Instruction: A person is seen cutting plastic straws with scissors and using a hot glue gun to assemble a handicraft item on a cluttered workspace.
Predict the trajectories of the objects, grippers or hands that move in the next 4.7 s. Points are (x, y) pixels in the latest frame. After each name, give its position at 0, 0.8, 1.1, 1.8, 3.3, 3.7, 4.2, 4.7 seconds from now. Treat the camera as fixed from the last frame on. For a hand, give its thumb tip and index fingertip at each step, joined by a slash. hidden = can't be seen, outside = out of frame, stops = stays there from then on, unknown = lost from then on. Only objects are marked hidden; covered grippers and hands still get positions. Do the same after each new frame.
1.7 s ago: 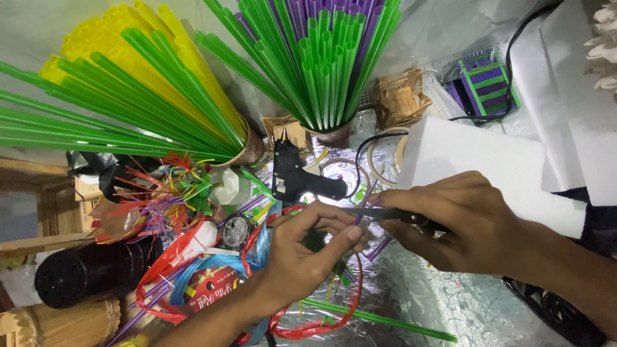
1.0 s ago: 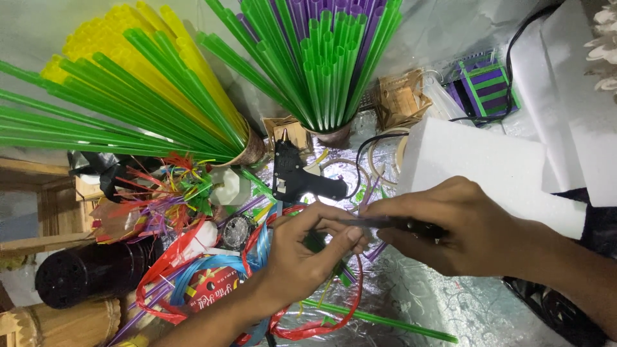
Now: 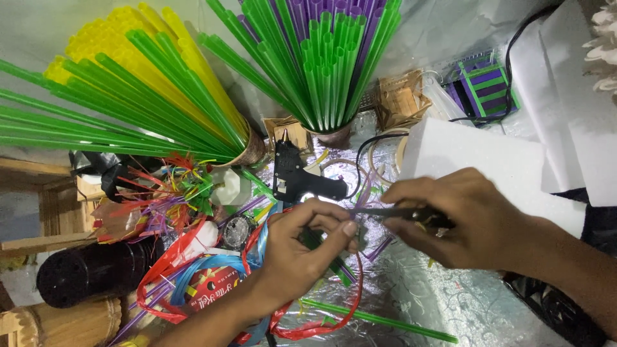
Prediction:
black-handled scissors: (416, 214) (438, 246) (413, 272) (485, 269) (439, 265) (430, 262) (423, 261) (422, 258)
fringed purple straw piece with yellow stem: (357, 208) (336, 211) (335, 213) (326, 217) stops
left hand: (354, 228)/(352, 220) (299, 216)/(316, 210) (286, 212)/(313, 210) (292, 200)/(305, 207) (287, 195)/(305, 196) (291, 197)/(306, 198) (293, 195)/(309, 200) (291, 197)/(311, 200)
right hand: (389, 230)/(381, 217) (437, 251)/(428, 253) (401, 291)/(399, 270) (535, 270)/(478, 256) (485, 307)/(423, 254) (465, 298)/(413, 249) (462, 304)/(408, 251) (459, 301)/(410, 247)

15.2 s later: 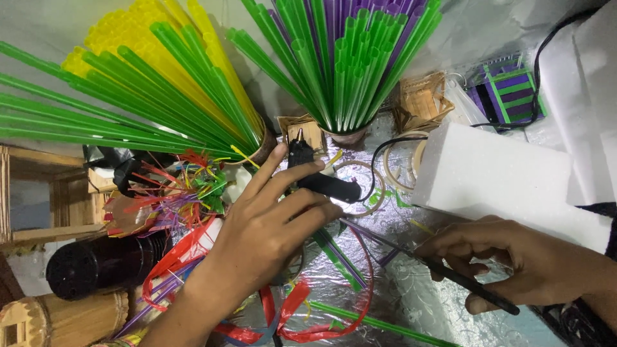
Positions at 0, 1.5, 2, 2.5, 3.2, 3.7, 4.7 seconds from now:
black-handled scissors: (433, 266) (437, 269) (438, 270) stops
right hand: (462, 307)/(421, 253) (468, 310)/(425, 255) (471, 314)/(427, 255) (477, 316)/(423, 261) (473, 320)/(426, 265) stops

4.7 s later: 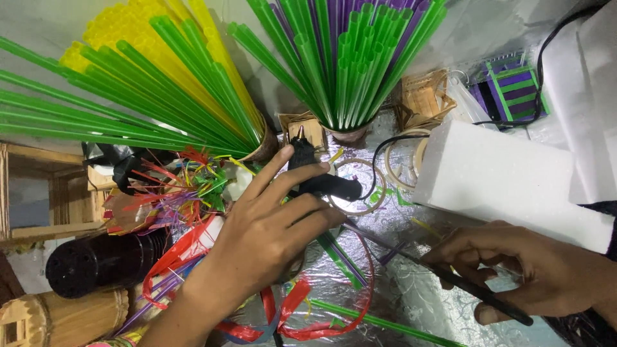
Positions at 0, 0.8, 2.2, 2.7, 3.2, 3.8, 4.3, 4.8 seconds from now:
black-handled scissors: (441, 273) (443, 279) (443, 290) (417, 271) (393, 268) (411, 237) (428, 235) (420, 232)
fringed purple straw piece with yellow stem: (353, 227) (350, 225) (350, 198) (362, 208) (357, 203) (374, 206) (382, 207) (385, 207)
left hand: (327, 209)/(339, 218) (324, 208)/(339, 218) (352, 225)/(341, 170) (360, 233)/(359, 199) (356, 225)/(355, 212) (371, 232)/(366, 212) (377, 231)/(373, 210) (376, 233)/(376, 214)
right hand: (471, 315)/(428, 261) (476, 324)/(434, 269) (460, 322)/(423, 264) (419, 334)/(464, 309) (393, 280)/(363, 252) (407, 255)/(383, 207) (411, 257)/(390, 200) (411, 251)/(386, 213)

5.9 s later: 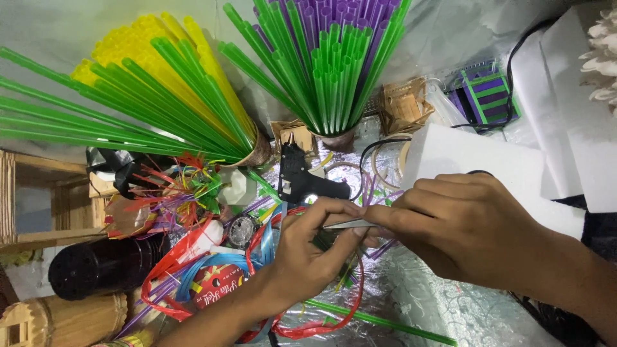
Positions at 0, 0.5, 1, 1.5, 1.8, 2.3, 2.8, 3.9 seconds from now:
black-handled scissors: (390, 222) (391, 222) (391, 221) (393, 211) (410, 199) (434, 195) (413, 216) (389, 221)
left hand: (361, 228)/(357, 211) (361, 228)/(360, 216) (361, 229)/(362, 217) (365, 225)/(370, 212) (366, 228)/(367, 220) (364, 222)/(366, 216) stops
right hand: (391, 227)/(370, 213) (398, 225)/(362, 214) (393, 227)/(370, 214) (415, 209)/(362, 208) (425, 196)/(379, 197) (438, 204)/(420, 186) (406, 227)/(387, 203) (404, 219)/(375, 215)

